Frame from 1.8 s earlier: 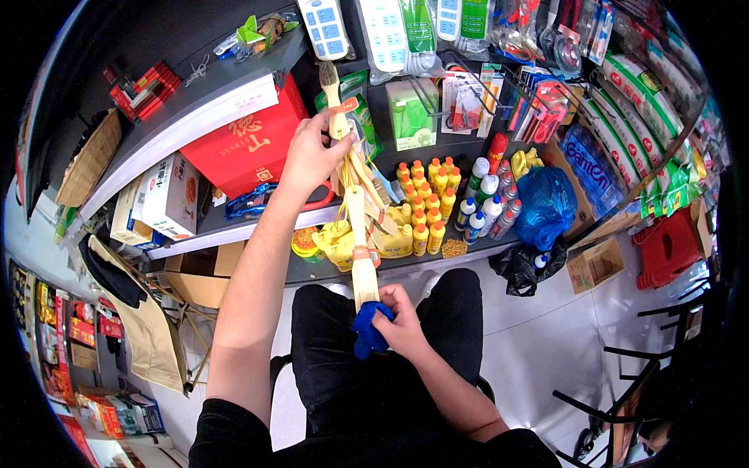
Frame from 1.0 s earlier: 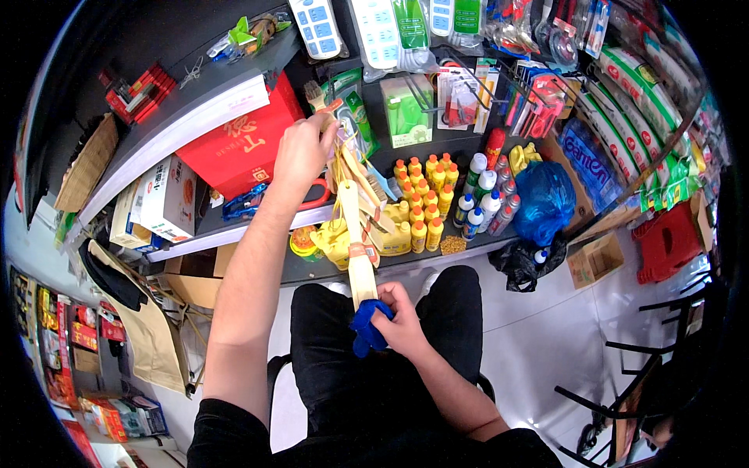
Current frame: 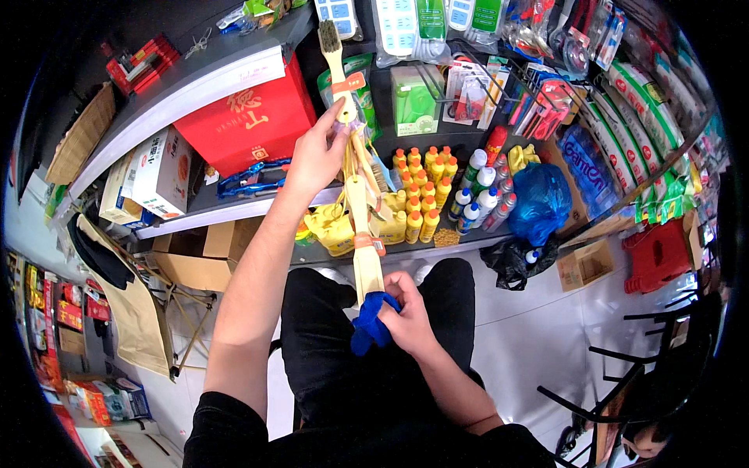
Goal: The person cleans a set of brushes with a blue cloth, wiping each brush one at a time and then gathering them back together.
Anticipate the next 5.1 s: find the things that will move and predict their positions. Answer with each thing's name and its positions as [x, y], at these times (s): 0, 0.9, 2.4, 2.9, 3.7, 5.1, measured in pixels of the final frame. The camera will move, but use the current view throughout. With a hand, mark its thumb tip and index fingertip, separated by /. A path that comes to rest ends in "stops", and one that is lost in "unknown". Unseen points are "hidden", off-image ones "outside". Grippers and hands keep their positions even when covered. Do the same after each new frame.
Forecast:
blue cloth: [372, 322] [374, 315] [398, 208] [344, 242] [350, 202] [335, 179]
wooden brush with orange label: [364, 242] [367, 236] [369, 223] [363, 218] [371, 205] [352, 192]
left hand: [347, 128]/[341, 98] [360, 159]/[335, 105] [358, 174]/[342, 106] [351, 162]/[338, 104] [339, 155]/[340, 110] [351, 227]/[365, 241]
right hand: [370, 300]/[380, 284] [373, 292]/[379, 274] [402, 168]/[388, 187] [354, 188]/[349, 195] [361, 171]/[353, 178] [348, 132]/[342, 142]

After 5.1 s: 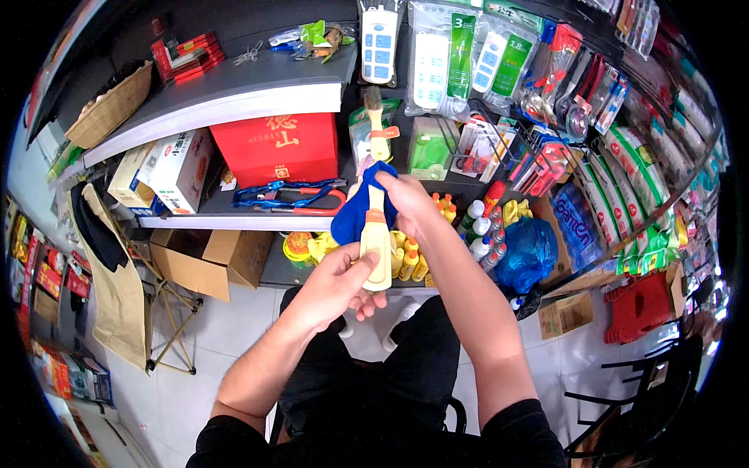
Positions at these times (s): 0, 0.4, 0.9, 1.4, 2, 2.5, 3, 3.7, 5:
blue cloth: [357, 208] [363, 203] [378, 218] [386, 231] [380, 235] [366, 212] [396, 235] [386, 209] [373, 258]
left hand: [374, 250]/[382, 264] [376, 254]/[383, 268] [372, 252]/[379, 269] [368, 253]/[373, 270] [353, 247]/[358, 267] [353, 246]/[358, 265] [358, 247]/[363, 266] [366, 252]/[371, 268] [364, 249]/[366, 268]
right hand: [375, 169]/[368, 177] [376, 158]/[368, 167] [375, 176]/[367, 184] [372, 188]/[363, 199] [363, 195]/[357, 204] [361, 193]/[353, 200] [400, 203]/[386, 210] [384, 172]/[375, 179] [371, 205]/[361, 214]

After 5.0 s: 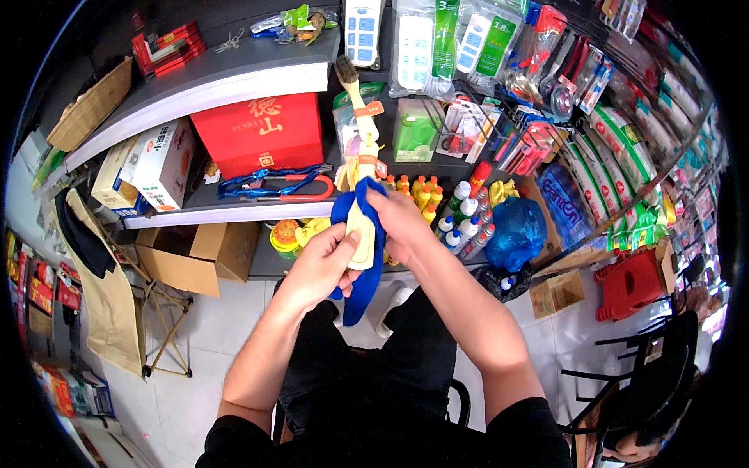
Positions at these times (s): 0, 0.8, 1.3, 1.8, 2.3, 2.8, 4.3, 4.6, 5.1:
blue cloth: [367, 240] [370, 252] [372, 252] [373, 240] [370, 256] [364, 258] [378, 258] [374, 247] [380, 237]
left hand: [359, 230]/[362, 250] [361, 231]/[364, 249] [367, 237]/[366, 255] [366, 238]/[363, 255] [353, 228]/[361, 248] [368, 173]/[371, 188] [369, 180]/[378, 188] [367, 200]/[360, 200] [374, 246]/[369, 260]
right hand: [363, 186]/[353, 196] [364, 190]/[354, 199] [360, 202]/[352, 208] [359, 200]/[351, 208] [360, 216]/[354, 216] [359, 219]/[356, 218] [376, 218]/[373, 217] [378, 202]/[370, 205] [373, 192]/[364, 196]

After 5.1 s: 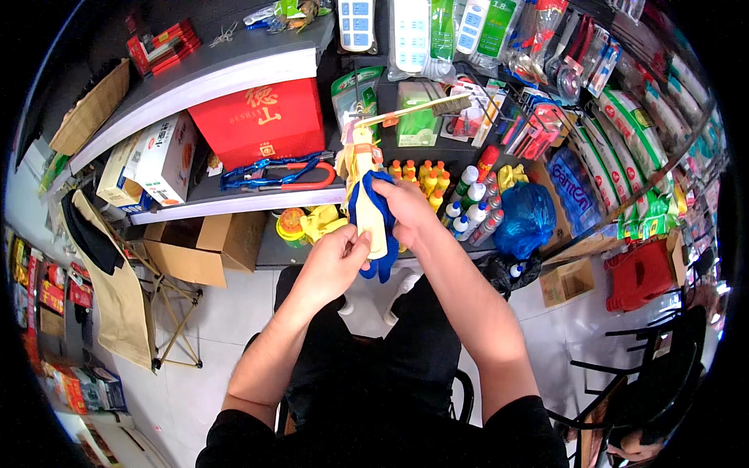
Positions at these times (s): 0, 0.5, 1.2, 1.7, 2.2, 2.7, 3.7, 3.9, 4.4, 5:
blue cloth: [379, 225] [382, 219] [391, 162] [389, 132] [395, 146] [392, 148] [399, 138] [396, 135] [396, 134] [405, 142]
wooden brush with orange label: [401, 112] [401, 112] [412, 99] [374, 65] [385, 69] [394, 67] [372, 104] stops
wooden brush with orange label: [366, 199] [358, 192] [348, 173] [349, 113] [365, 84] [374, 80] [362, 106] stops
bunch of wooden brushes: hidden hidden hidden [368, 181] [368, 181] [368, 181] [367, 196] [370, 189] [387, 224] [385, 250]
left hand: [371, 233]/[367, 248] [341, 215]/[347, 235] [321, 195]/[335, 198] [308, 84]/[341, 105] [349, 15]/[347, 42] [379, 21]/[372, 36] [382, 219]/[369, 208] [384, 205]/[371, 191] [389, 222]/[391, 216] [387, 237]/[394, 233]
right hand: [371, 179]/[363, 183] [390, 174]/[380, 179] [396, 108]/[396, 107] [369, 81]/[369, 81] [378, 95]/[373, 85] [362, 93]/[369, 84] [367, 91]/[385, 104] [367, 91]/[380, 105] [373, 88]/[377, 101] [400, 87]/[396, 102]

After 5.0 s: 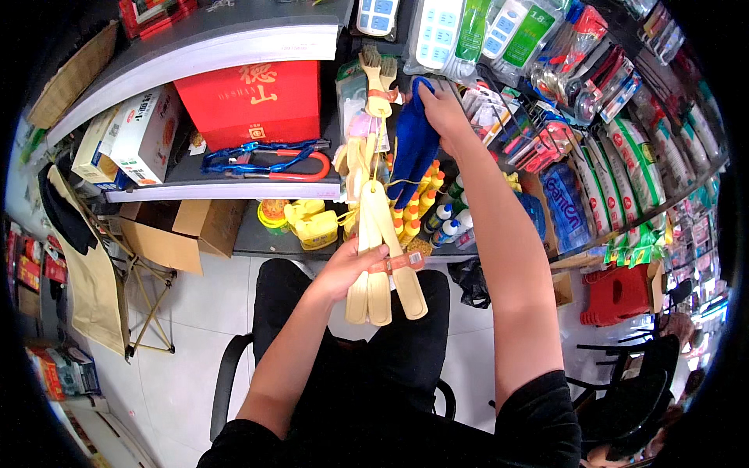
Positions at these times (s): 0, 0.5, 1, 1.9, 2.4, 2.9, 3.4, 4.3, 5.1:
blue cloth: [413, 140] [438, 252] [405, 307] [397, 306] [400, 303] [396, 309] [382, 303] [386, 315] [388, 302]
bunch of wooden brushes: [379, 257] [371, 255] [366, 258] [382, 248] stops
left hand: [384, 244]/[390, 238] [373, 237]/[378, 234] [366, 234]/[368, 224] [382, 294]/[373, 292] [383, 305]/[385, 316] [384, 306]/[388, 310] [378, 309]/[367, 308] [365, 237]/[387, 239] [362, 246]/[376, 235]
right hand: [417, 81]/[408, 95] [448, 219]/[437, 210] [395, 298]/[391, 274] [389, 286]/[387, 270] [407, 271]/[398, 267] [391, 306]/[390, 292] [383, 280]/[375, 279] [376, 293]/[381, 282] [382, 269]/[391, 255]

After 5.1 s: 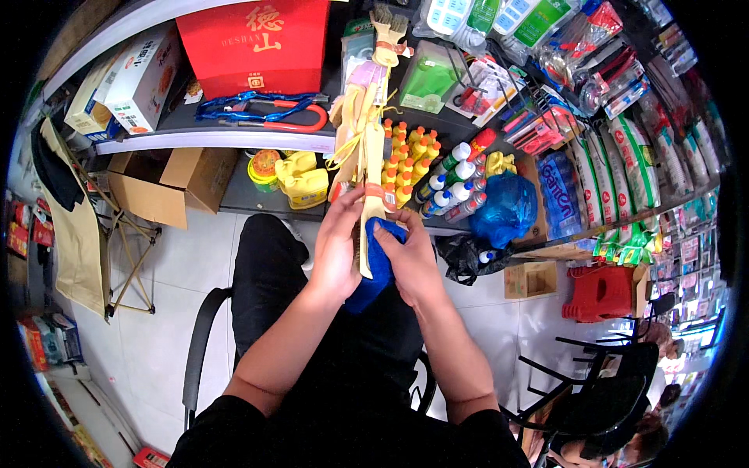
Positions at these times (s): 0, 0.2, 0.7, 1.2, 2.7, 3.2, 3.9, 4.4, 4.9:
blue cloth: [377, 260] [377, 252] [374, 233] [377, 244] [369, 256] [368, 244] [372, 245] [376, 220] [388, 220]
bunch of wooden brushes: [373, 197] [375, 194] [368, 195] [369, 194] [367, 191] [367, 186] [368, 181] [370, 187] [378, 197]
left hand: [356, 197]/[370, 187] [355, 214]/[370, 205] [351, 212]/[363, 205] [356, 214]/[363, 208] [346, 200]/[367, 193] [348, 195]/[369, 189] [348, 198]/[360, 194] [346, 203]/[364, 198] [361, 214]/[372, 207]
right hand: [373, 223]/[383, 210] [370, 224]/[385, 210] [361, 216]/[387, 190] [365, 204]/[398, 179] [353, 254]/[385, 206] [355, 237]/[385, 196] [360, 223]/[380, 200] [368, 192]/[386, 178] [377, 169]/[391, 164]

